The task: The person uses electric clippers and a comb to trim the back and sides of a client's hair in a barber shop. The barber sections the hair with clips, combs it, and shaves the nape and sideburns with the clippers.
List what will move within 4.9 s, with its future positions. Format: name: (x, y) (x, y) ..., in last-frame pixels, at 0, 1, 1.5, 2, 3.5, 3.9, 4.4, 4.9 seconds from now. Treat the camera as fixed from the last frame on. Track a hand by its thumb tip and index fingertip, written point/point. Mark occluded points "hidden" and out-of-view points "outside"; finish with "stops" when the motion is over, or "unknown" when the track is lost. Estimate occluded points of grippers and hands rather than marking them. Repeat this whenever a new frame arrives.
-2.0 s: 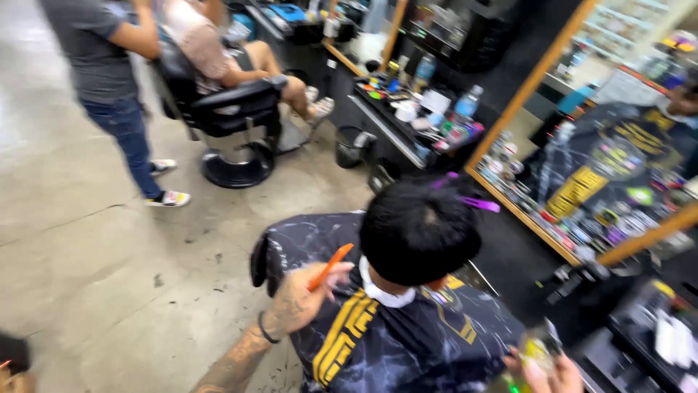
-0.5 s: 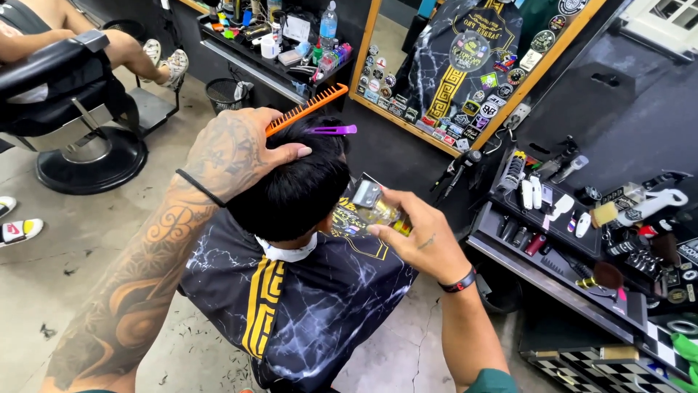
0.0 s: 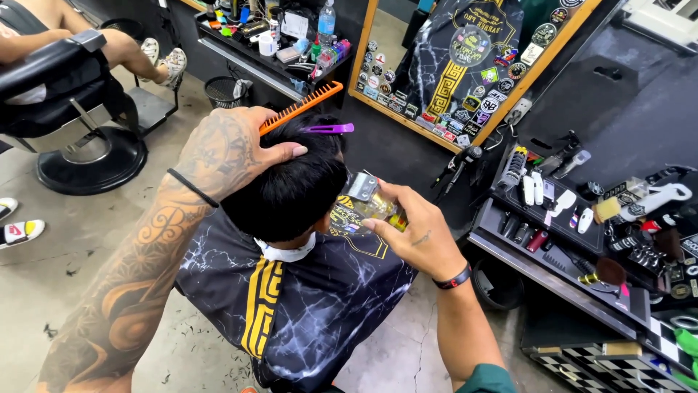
orange wide-tooth comb: (298, 109) (298, 108) (299, 107) (299, 104) (303, 99) stops
clear and yellow electric hair clippers: (382, 205) (369, 218) (368, 225) (367, 227) (291, 291) (294, 291) (302, 287) (316, 284)
left hand: (300, 149)/(275, 122) (301, 148)/(275, 120) (303, 145)/(273, 118) (303, 142)/(272, 115) (307, 141)/(255, 135) stops
right hand: (365, 223)/(379, 185) (355, 233)/(368, 196) (355, 240)/(372, 205) (350, 239)/(370, 204) (270, 291)/(296, 251) (273, 294)/(298, 253) (280, 285)/(306, 249) (294, 278)/(316, 244)

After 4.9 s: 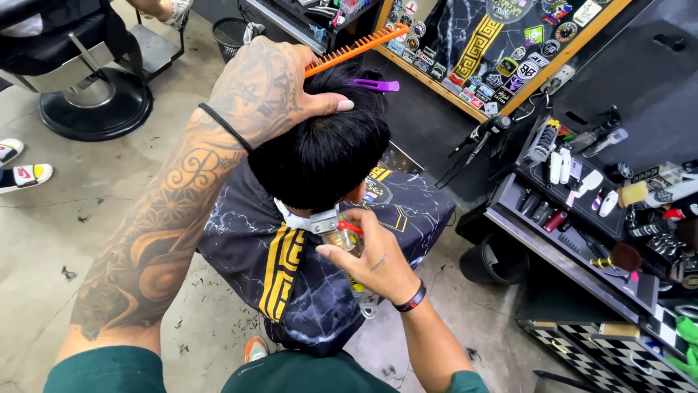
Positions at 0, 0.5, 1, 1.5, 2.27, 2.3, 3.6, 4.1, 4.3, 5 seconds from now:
orange wide-tooth comb: (352, 51) (353, 52) (354, 52) (353, 54) (353, 55) (353, 56) (353, 53) (355, 52) (356, 52) (329, 118)
clear and yellow electric hair clippers: (345, 258) (358, 257) (365, 261) (368, 258) (376, 252) (374, 252) (327, 262) (344, 262) (349, 262) (433, 256)
left hand: (349, 103)/(294, 91) (350, 105)/(292, 90) (350, 104)/(291, 90) (348, 104)/(291, 91) (351, 106)/(292, 91) (351, 107)/(292, 92) (352, 106)/(292, 90) (354, 105)/(292, 90) (355, 106)/(294, 87) (256, 121)/(279, 77)
right hand: (323, 251)/(345, 216) (337, 248)/(356, 215) (342, 253)/(353, 222) (344, 248)/(353, 215) (353, 239)/(357, 215) (351, 237)/(356, 215) (308, 255)/(336, 221) (325, 252)/(345, 222) (331, 256)/(346, 219) (425, 245)/(412, 216)

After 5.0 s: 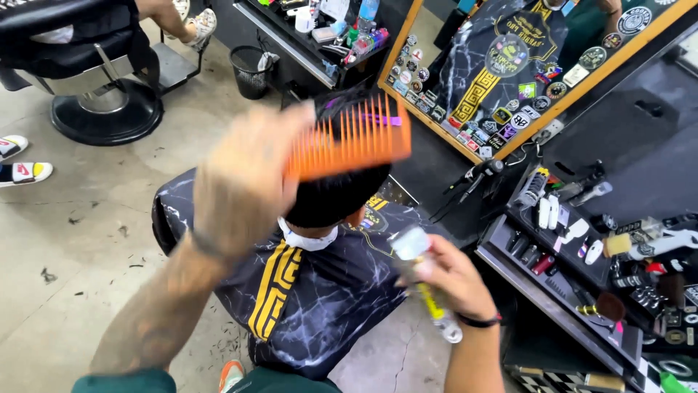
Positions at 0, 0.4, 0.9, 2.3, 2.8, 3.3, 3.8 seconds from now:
orange wide-tooth comb: (344, 147) (372, 262) (363, 254) (359, 252) (352, 251) (351, 252) hidden
clear and yellow electric hair clippers: (425, 284) (447, 261) (410, 238) (407, 236) (394, 252) (389, 259) (375, 262)
left hand: (278, 144)/(305, 108) (347, 258)/(364, 229) (337, 256)/(351, 226) (334, 256)/(353, 227) (336, 257)/(350, 235) (344, 238)/(345, 239) (341, 248)/(352, 229)
right hand: (418, 272)/(408, 245) (430, 245)/(417, 215) (391, 228)/(383, 197) (388, 228)/(383, 192) (376, 241)/(376, 209) (372, 253)/(371, 215) (362, 255)/(371, 220)

